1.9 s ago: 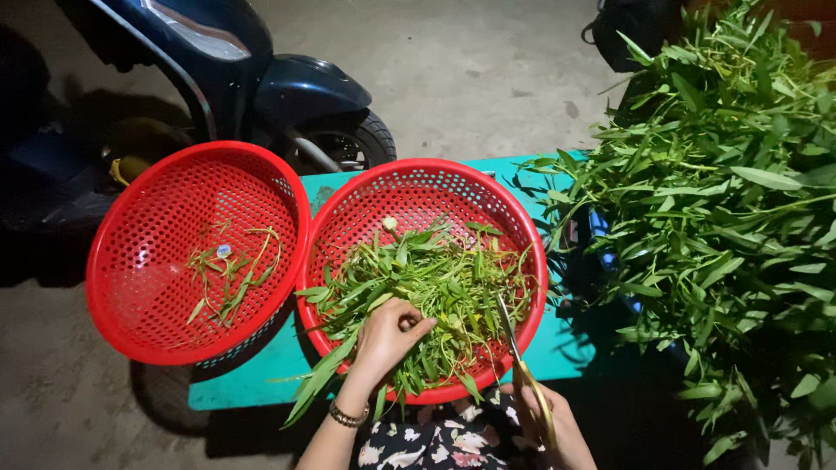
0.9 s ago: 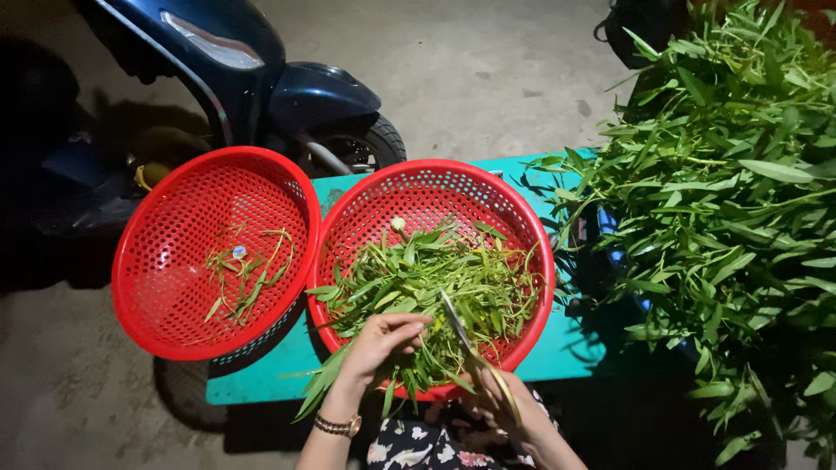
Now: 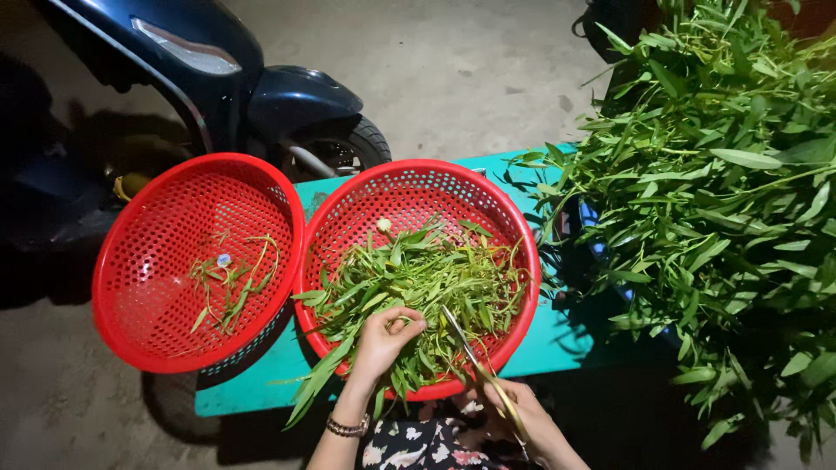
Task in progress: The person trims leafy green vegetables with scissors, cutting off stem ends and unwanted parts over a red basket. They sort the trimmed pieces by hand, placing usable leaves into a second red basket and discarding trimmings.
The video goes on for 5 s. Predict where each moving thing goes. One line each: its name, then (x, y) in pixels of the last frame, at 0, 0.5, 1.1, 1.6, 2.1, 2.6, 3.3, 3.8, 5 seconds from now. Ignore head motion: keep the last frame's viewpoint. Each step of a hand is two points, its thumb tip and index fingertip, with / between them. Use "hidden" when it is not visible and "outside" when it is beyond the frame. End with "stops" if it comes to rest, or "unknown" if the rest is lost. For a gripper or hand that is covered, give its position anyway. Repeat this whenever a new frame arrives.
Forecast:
gold-handled scissors: (489, 376) (515, 341) (493, 349) (485, 374) (470, 375) (499, 352) (516, 345) (521, 370) (494, 397)
thin green vegetable stem: (421, 325) (424, 301) (432, 308) (423, 302) (432, 296) (417, 283) (205, 240) (195, 244) (195, 244)
left hand: (423, 325)/(421, 323) (425, 288)/(430, 285) (439, 294)/(442, 290) (416, 281)/(419, 277) (428, 280)/(426, 276) (411, 271)/(411, 269) (211, 242)/(169, 244) (444, 340)/(431, 346) (426, 340)/(430, 339)
right hand: (489, 388)/(471, 397) (526, 361)/(498, 364) (501, 362)/(474, 379) (497, 398)/(469, 400) (488, 391)/(456, 403) (507, 368)/(479, 380) (527, 363)/(498, 375) (539, 390)/(507, 396) (495, 426)/(492, 424)

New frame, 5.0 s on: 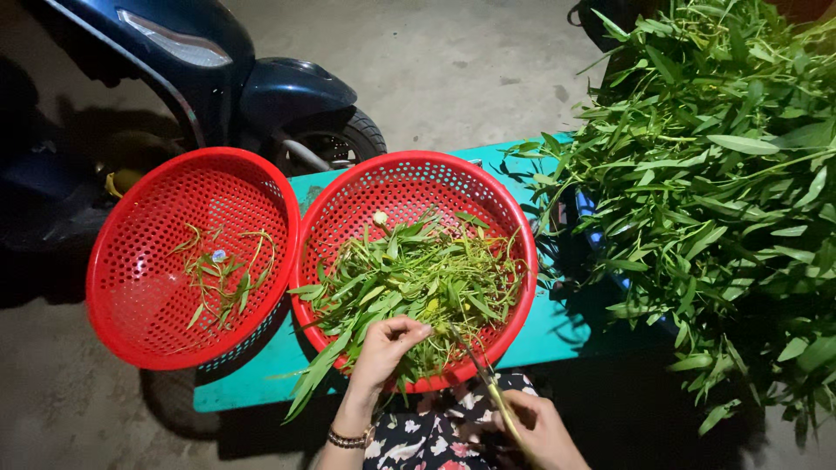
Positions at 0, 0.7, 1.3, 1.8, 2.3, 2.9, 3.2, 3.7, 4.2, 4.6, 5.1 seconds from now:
gold-handled scissors: (492, 388) (495, 382) (504, 378) (501, 367) (504, 366) (491, 363) (477, 357) (491, 359) (490, 370) (491, 380) (491, 368)
small leafy vegetable sprig: (438, 333) (442, 334) (445, 326) (239, 274) (242, 287) stops
broad-leaved vegetable sprig: hidden hidden hidden hidden hidden (403, 263) (416, 324) (427, 342) (423, 308) (425, 306) (437, 308)
left hand: (424, 333)/(428, 332) (435, 329)/(440, 333) (432, 320)/(437, 322) (216, 262)/(209, 254) (394, 256)/(391, 253) (403, 265)/(403, 261) (420, 310)/(426, 304) (422, 312)/(425, 306) (410, 287)/(414, 289) (417, 294)/(417, 287) (429, 305)/(430, 298)
right hand: (494, 416)/(492, 414) (499, 408)/(492, 406) (504, 405)/(499, 400) (501, 388)/(496, 393) (500, 382)/(500, 393) (491, 384)/(480, 383) (490, 370)/(463, 385) (503, 372)/(478, 387) (500, 391)/(480, 399) (500, 401)/(479, 407) (491, 387)/(475, 400)

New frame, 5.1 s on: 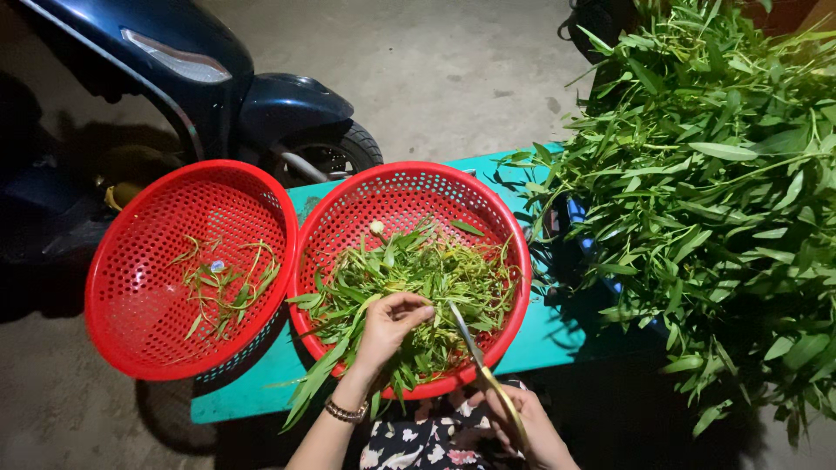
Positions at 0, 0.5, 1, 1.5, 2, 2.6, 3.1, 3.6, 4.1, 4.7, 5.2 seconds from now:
gold-handled scissors: (489, 375) (502, 366) (505, 367) (515, 369) (517, 371) (517, 370) (502, 367) (500, 360) (509, 363) (501, 378) (502, 367)
broad-leaved vegetable sprig: (434, 315) (279, 285) (210, 274) stops
bunch of cut green stems: hidden hidden hidden (467, 260) (440, 208) stops
left hand: (427, 312)/(428, 305) (268, 287)/(267, 284) (319, 274)/(300, 257) (468, 275)/(457, 241) (448, 220)/(423, 169) (473, 291)/(470, 284) (459, 298)/(460, 289) (464, 300)/(458, 287) (442, 274)/(441, 271) (446, 284)/(439, 279) (465, 289)/(454, 283)
right hand: (489, 394)/(473, 408) (508, 384)/(485, 391) (511, 382)/(490, 393) (520, 382)/(495, 392) (522, 384)/(499, 394) (537, 383)/(499, 397) (521, 381)/(489, 395) (500, 371)/(484, 385) (518, 381)/(491, 391) (511, 394)/(486, 406) (506, 385)/(488, 399)

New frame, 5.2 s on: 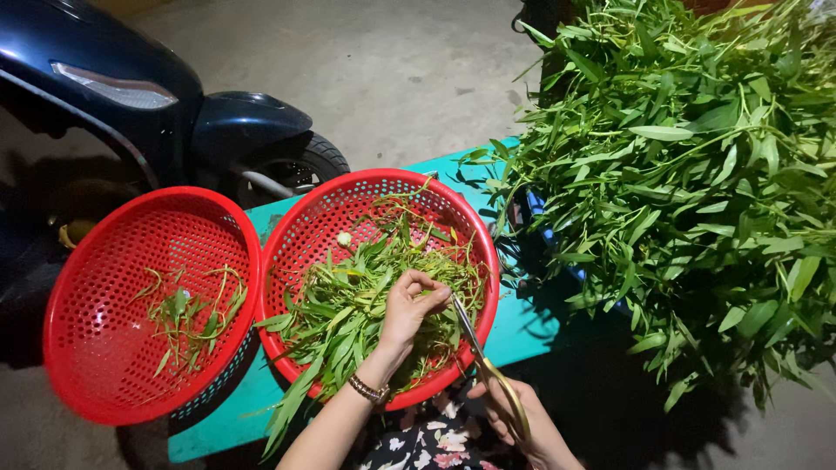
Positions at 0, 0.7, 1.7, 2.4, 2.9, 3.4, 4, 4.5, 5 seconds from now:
gold-handled scissors: (486, 364) (491, 379) (489, 363) (497, 365) (484, 364) (482, 374) (463, 388) (479, 380) (495, 354)
left hand: (442, 290)/(431, 286) (402, 327)/(399, 323) (367, 296)/(367, 291) (373, 246)/(364, 241) (409, 336)/(403, 304) (373, 332)/(372, 323) (370, 313)/(373, 305) (375, 342)/(382, 327) (357, 246)/(361, 245)
right hand: (491, 382)/(476, 398) (510, 392)/(482, 412) (510, 366)/(472, 388) (511, 373)/(478, 395) (496, 382)/(474, 395) (502, 393)/(479, 411) (483, 399)/(461, 423) (496, 396)/(474, 416) (518, 372)/(489, 385)

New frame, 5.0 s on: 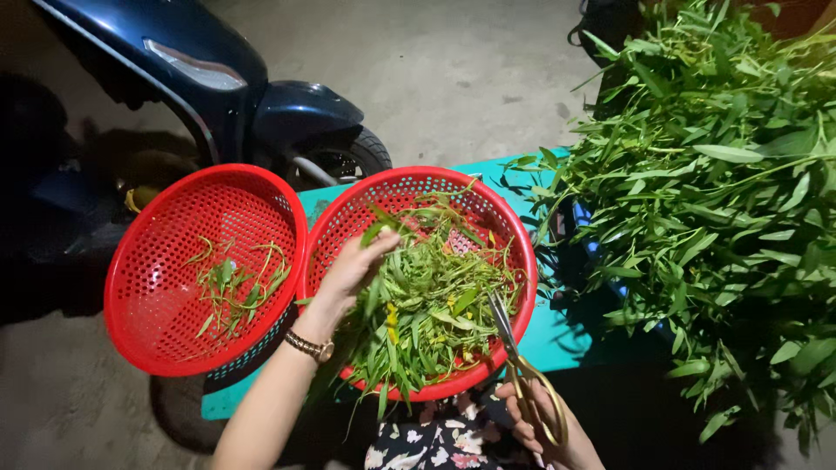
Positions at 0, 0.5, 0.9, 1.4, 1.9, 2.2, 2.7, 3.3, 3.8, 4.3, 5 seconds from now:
gold-handled scissors: (517, 362) (488, 375) (475, 359) (498, 306) (511, 373) (477, 314) (482, 282) (508, 307) (511, 326) (517, 342) (498, 360)
narrow green leaf sprig: (381, 227) (376, 294) (394, 291) (363, 267) (357, 273) (385, 271) (403, 249) (382, 187) (309, 229) (232, 274) (232, 274)
left hand: (395, 238)/(398, 238) (381, 297)/(384, 298) (395, 295)/(397, 295) (386, 265)/(384, 267) (377, 276)/(385, 276) (407, 276)/(414, 272) (423, 252)/(427, 250) (388, 194)/(380, 193) (247, 257)/(238, 217) (414, 260)/(414, 257) (436, 308)/(433, 305)
right hand: (540, 383)/(507, 392) (513, 397)/(481, 409) (495, 366)/(469, 363) (505, 299)/(481, 328) (529, 392)/(508, 403) (478, 332)/(483, 348) (480, 291)/(464, 301) (513, 321)/(493, 331) (517, 343)/(494, 351) (527, 358)/(500, 368) (510, 374)/(486, 390)

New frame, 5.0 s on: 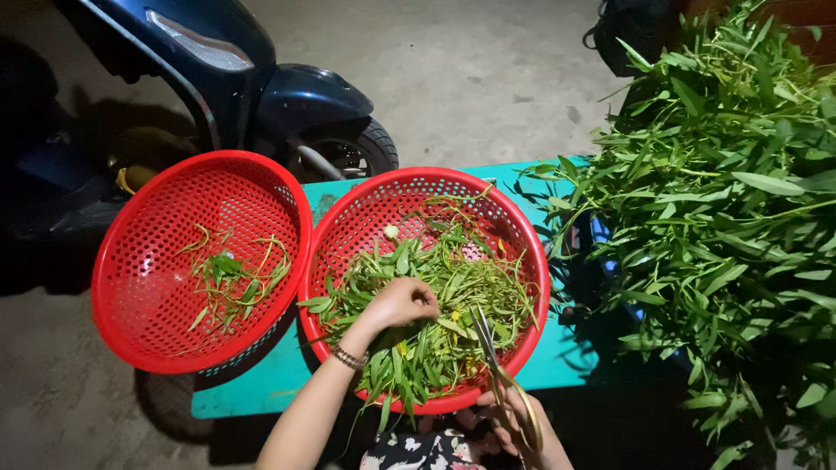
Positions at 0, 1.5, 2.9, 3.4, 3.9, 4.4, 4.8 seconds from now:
gold-handled scissors: (498, 372) (492, 370) (480, 359) (481, 355) (488, 351) (493, 351) (516, 365)
green stem with long leaf: (435, 311) (441, 310) (448, 318) (455, 344) (452, 340) (418, 335) (221, 260)
left hand: (437, 315)/(434, 310) (431, 305)/(427, 295) (439, 303)/(432, 299) (450, 314)/(445, 315) (447, 314)/(443, 313) (411, 304)/(411, 297) (233, 252)/(187, 238)
right hand: (511, 388)/(484, 401) (490, 391)/(483, 381) (478, 377)/(474, 386) (478, 379)/(482, 366) (485, 369)/(480, 366) (502, 369)/(476, 379) (531, 386)/(498, 395)

